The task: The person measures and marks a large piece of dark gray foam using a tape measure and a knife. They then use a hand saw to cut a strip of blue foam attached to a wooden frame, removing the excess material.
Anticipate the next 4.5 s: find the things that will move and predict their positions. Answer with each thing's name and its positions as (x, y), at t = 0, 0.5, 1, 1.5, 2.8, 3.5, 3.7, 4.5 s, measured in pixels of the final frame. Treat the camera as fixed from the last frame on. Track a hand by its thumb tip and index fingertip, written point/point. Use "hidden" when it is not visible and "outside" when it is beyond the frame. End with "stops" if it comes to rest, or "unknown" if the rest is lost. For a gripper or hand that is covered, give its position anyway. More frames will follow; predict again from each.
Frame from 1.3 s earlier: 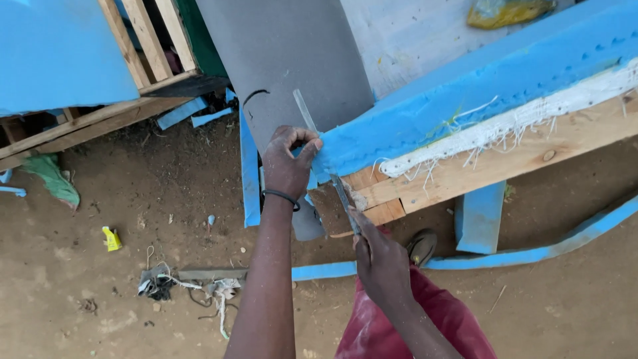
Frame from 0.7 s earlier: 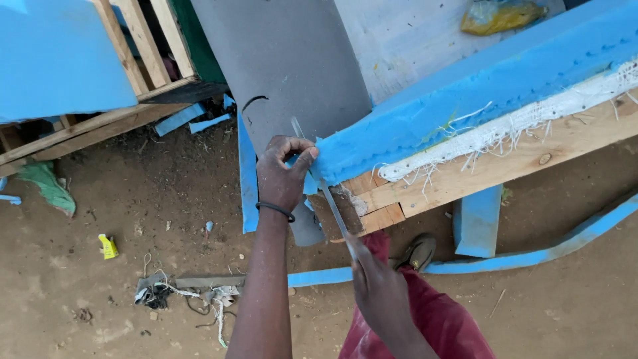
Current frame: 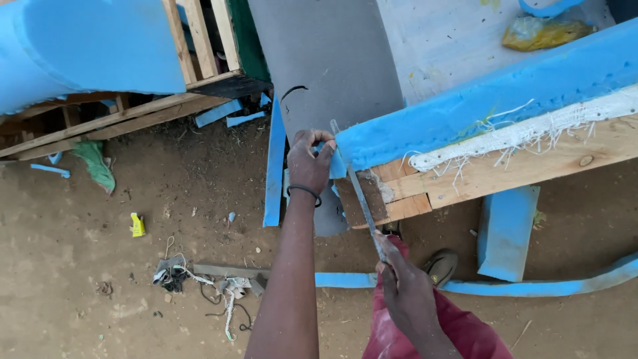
thin metal saw blade: (359, 191) (355, 188) (356, 209) (350, 202) (353, 209) (346, 188) (352, 205) (352, 203)
left hand: (331, 141)/(330, 141) (330, 143)/(330, 141) (330, 141)/(330, 140) (328, 141)/(328, 140) (315, 150)/(317, 143) (315, 152)/(316, 147) (314, 152)/(316, 149) (321, 157)/(321, 148)
right hand: (381, 265)/(378, 233) (378, 261)/(377, 231) (375, 280)/(373, 248) (369, 273)/(363, 240) (360, 266)/(367, 278) (350, 243)/(358, 250) (358, 261)/(365, 264) (356, 257)/(362, 265)

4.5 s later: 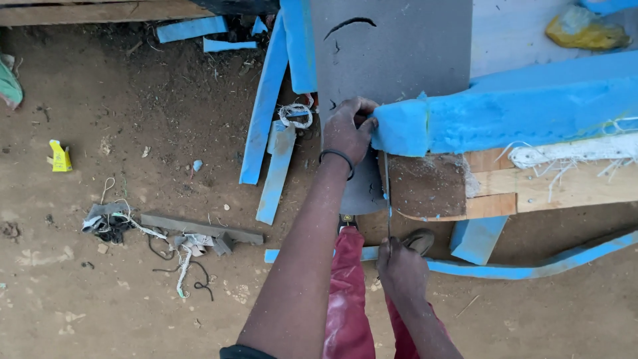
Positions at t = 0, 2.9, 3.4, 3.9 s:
thin metal saw blade: (387, 179) hidden hidden outside
blue foam strip: (397, 128) hidden hidden outside

